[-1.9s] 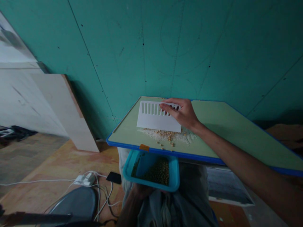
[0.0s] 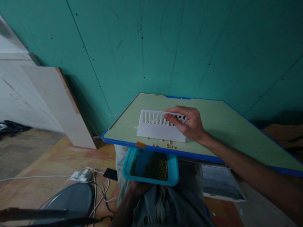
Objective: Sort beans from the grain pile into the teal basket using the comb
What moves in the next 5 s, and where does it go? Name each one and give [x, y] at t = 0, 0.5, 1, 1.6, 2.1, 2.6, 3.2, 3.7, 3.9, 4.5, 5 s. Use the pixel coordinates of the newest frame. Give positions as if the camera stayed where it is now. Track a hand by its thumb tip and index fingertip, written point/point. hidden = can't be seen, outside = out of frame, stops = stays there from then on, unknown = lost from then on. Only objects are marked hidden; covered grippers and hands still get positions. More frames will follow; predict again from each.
white slotted plastic comb: [161, 125] [160, 127] [159, 129] [159, 129] [159, 130] [158, 130] [162, 121] [160, 126] [159, 128] [160, 114] [173, 113]
right hand: [166, 117]/[163, 115] [165, 118]/[163, 116] [165, 120]/[162, 117] [165, 120]/[162, 118] [166, 120]/[162, 118] [166, 121]/[162, 118] [169, 112]/[167, 109] [164, 117]/[161, 112] [164, 119]/[161, 114] [173, 106]/[178, 106] [181, 101]/[179, 102]

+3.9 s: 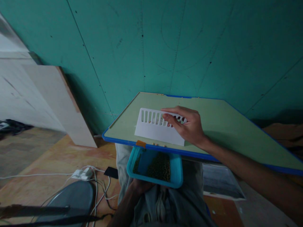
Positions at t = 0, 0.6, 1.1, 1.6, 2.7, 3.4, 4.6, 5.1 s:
white slotted plastic comb: [160, 127] [161, 113] [174, 112] [171, 108] [166, 115] [167, 118] [176, 113] [178, 115]
right hand: [165, 117]/[162, 112] [174, 105]/[179, 105] [182, 100]/[180, 101] [164, 88]/[167, 90] [160, 100]/[163, 102] [162, 99]/[163, 102] [170, 96]/[172, 98] [171, 99]/[173, 101]

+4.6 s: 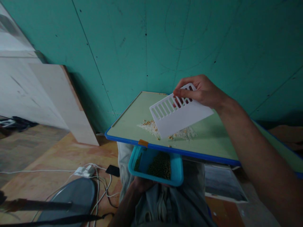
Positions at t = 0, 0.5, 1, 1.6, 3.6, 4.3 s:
white slotted plastic comb: [179, 112] [182, 114] [181, 113] [174, 112] [167, 108] [164, 115]
right hand: [174, 95]/[175, 97] [175, 97]/[177, 99] [175, 94]/[176, 97] [170, 94]/[170, 98] [172, 97]/[174, 98] [170, 104]/[170, 106]

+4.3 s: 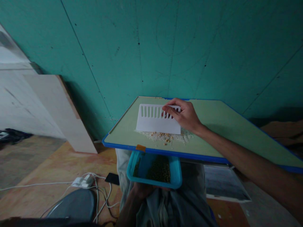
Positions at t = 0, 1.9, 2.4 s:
white slotted plastic comb: [159, 119] [154, 126] [153, 129]
left hand: [147, 168]/[153, 169] [144, 163]/[158, 161] [146, 164]/[156, 164]
right hand: [164, 108]/[165, 110] [158, 115]/[159, 116] [157, 116]/[158, 117]

